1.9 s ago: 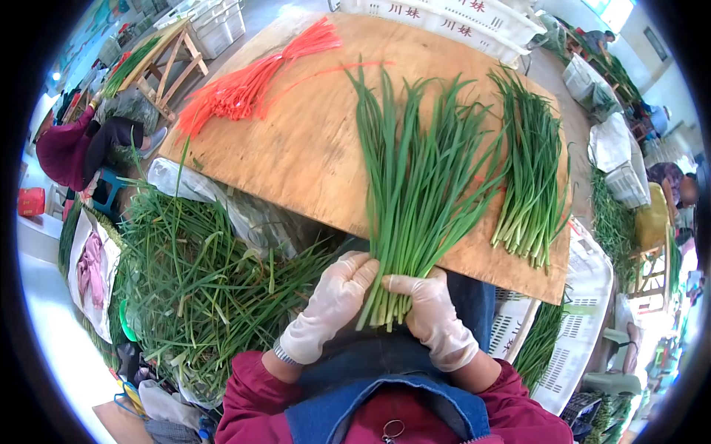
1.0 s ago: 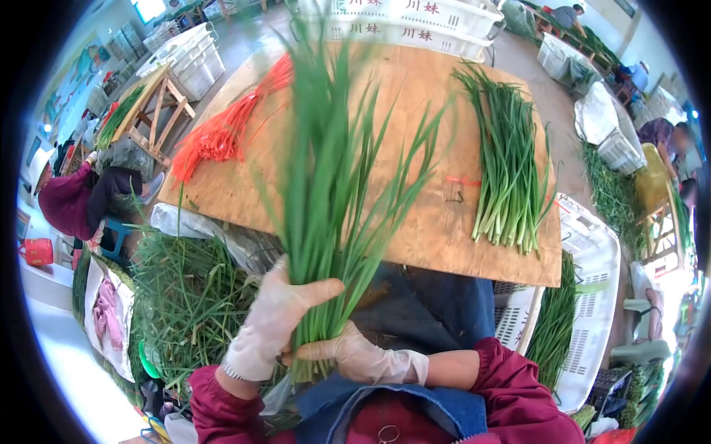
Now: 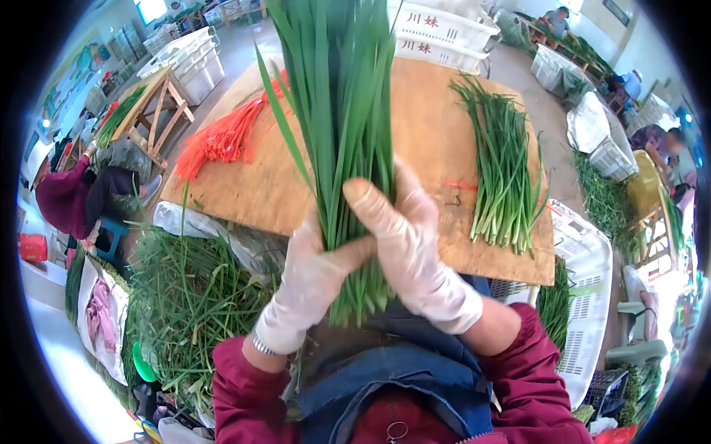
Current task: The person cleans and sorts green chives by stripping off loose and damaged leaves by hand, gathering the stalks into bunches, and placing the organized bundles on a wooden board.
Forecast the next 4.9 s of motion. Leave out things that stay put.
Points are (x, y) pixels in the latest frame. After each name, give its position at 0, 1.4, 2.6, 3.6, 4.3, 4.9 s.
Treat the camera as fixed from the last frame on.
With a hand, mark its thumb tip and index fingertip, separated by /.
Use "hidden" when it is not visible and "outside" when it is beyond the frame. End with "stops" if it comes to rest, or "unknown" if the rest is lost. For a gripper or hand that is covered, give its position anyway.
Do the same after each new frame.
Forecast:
bunch of trimmed green chives: (350, 155) (531, 142) (510, 171) (503, 172) (498, 170) (490, 168)
left hand: (374, 240)/(357, 195) (550, 128)/(542, 124) (491, 177)/(473, 176) (513, 174)/(510, 175) (481, 191)/(482, 180) (454, 188)/(454, 185)
right hand: (358, 179)/(359, 150) (541, 101)/(532, 111) (555, 176)/(553, 195) (543, 163)/(536, 172) (530, 155)/(523, 167) (557, 163)/(547, 174)

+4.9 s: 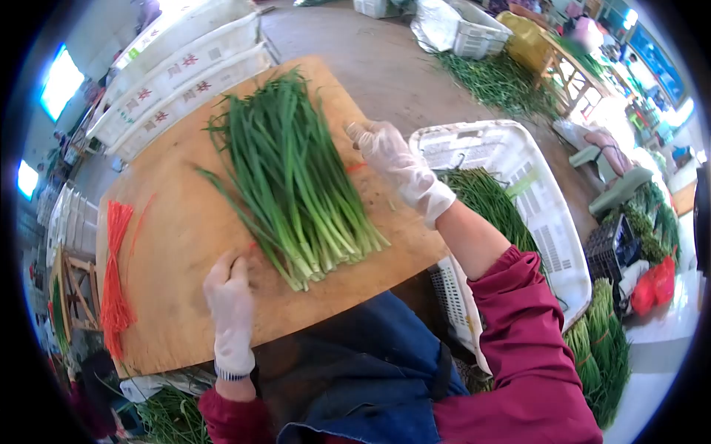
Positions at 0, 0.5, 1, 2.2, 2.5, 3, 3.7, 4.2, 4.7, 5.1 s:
bunch of untrimmed chives with loose leaves: hidden hidden (498, 266) (499, 268) (505, 263) (576, 225) (149, 336) (186, 359) stops
left hand: (241, 258)/(245, 249) (427, 311)/(431, 305) (443, 305)/(447, 300) (443, 299)/(446, 298) (442, 298)/(446, 297) (444, 314)/(447, 310) (149, 418)/(139, 381) (181, 410)/(180, 400) outside outside/(217, 438)
right hand: (348, 122)/(355, 138) (550, 251)/(546, 251) (499, 305)/(522, 294) (502, 308)/(508, 304) (510, 300)/(510, 299) (579, 268)/(570, 255) (193, 418)/(185, 398) (223, 425)/(222, 414) (223, 413)/(227, 421) (206, 404)/(208, 414)

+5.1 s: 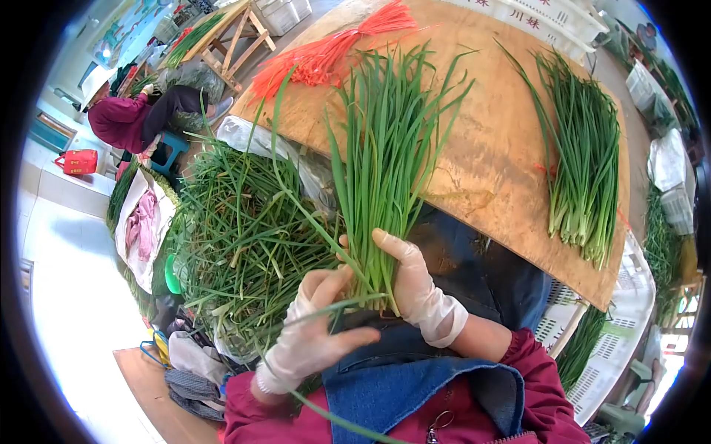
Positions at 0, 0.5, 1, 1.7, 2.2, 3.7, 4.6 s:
bunch of untrimmed chives with loose leaves: (383, 172) (393, 171) (390, 167) (393, 174) (388, 178) (404, 179) (396, 177)
left hand: (376, 337)/(353, 269) (237, 285)/(242, 282) (366, 224)/(361, 216) (368, 199)/(354, 207) (235, 199)/(248, 202) (366, 247)/(371, 250) (264, 273)/(259, 270)
right hand: (383, 228)/(352, 234) (382, 219)/(363, 232) (402, 236)/(372, 234) (395, 252)/(368, 247) (408, 238)/(367, 243) (422, 238)/(395, 240) (407, 259)/(389, 244)

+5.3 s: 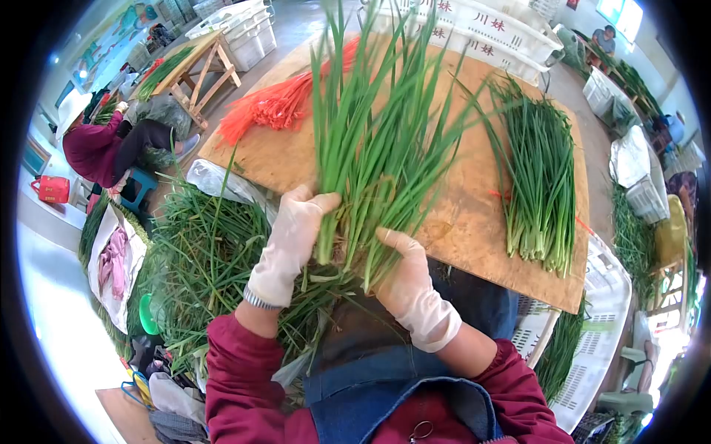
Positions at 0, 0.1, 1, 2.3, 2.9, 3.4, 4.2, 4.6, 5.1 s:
bunch of untrimmed chives with loose leaves: (372, 150) (384, 177) (382, 202) (391, 89) outside (475, 36) (472, 51) (471, 40) outside
left hand: (334, 195)/(340, 183) (309, 205)/(309, 201) (315, 262)/(299, 244) (391, 168)/(390, 124) (437, 31)/(426, 4) (361, 62)/(357, 60) (304, 81)/(294, 71) (453, 100)/(429, 58) (490, 18)/(486, 13)
right hand: (383, 229)/(360, 218) (383, 245)/(363, 235) (395, 250)/(381, 243) (383, 129)/(385, 102) (391, 1)/outside outside outside outside outside

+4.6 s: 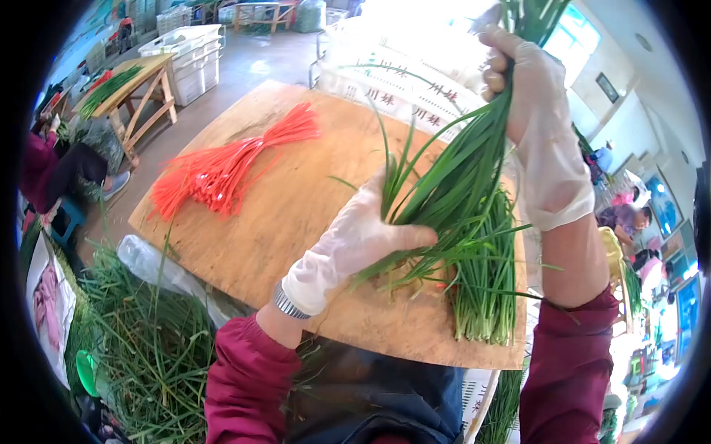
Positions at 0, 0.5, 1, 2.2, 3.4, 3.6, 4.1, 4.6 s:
bunch of untrimmed chives with loose leaves: (467, 172) (481, 128) (382, 159) (313, 161) (363, 118) (437, 119) (414, 159) (431, 178)
left hand: (435, 240)/(404, 169) (499, 158)/(491, 144) (403, 114)/(401, 105) (306, 108)/(316, 96) (408, 143)/(402, 142) (487, 160)/(470, 145) (467, 116)/(411, 104) (298, 278)/(285, 253)
right hand: (490, 33)/(487, 43) (521, 1)/(495, 18) (478, 235)/(471, 218) (551, 201)/(542, 200) (344, 238)/(406, 154) (374, 185)/(408, 137) (381, 124)/(411, 102) (473, 52)/(465, 62)

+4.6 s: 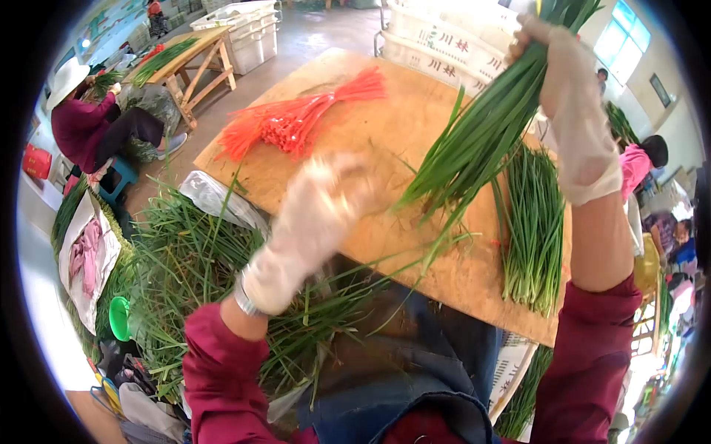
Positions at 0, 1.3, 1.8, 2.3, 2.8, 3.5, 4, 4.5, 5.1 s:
bunch of untrimmed chives with loose leaves: (494, 117) (505, 139) (458, 192) (421, 232) (422, 229) (421, 213) (428, 211) (440, 227) (425, 231)
left hand: (379, 185)/(366, 168) (204, 279)/(196, 260) (391, 228)/(412, 222) (278, 288)/(285, 292) (312, 332)/(308, 315) (251, 324)/(255, 329) (367, 255)/(358, 238) (372, 271)/(369, 269) (324, 291)/(323, 279)
right hand: (522, 18)/(517, 26) (545, 45)/(536, 45) (567, 53)/(545, 52) (492, 162)/(486, 166) (495, 170)/(495, 178) (489, 168)/(483, 174) (497, 165)/(488, 170) (487, 146)/(485, 154) (480, 170)/(478, 176)

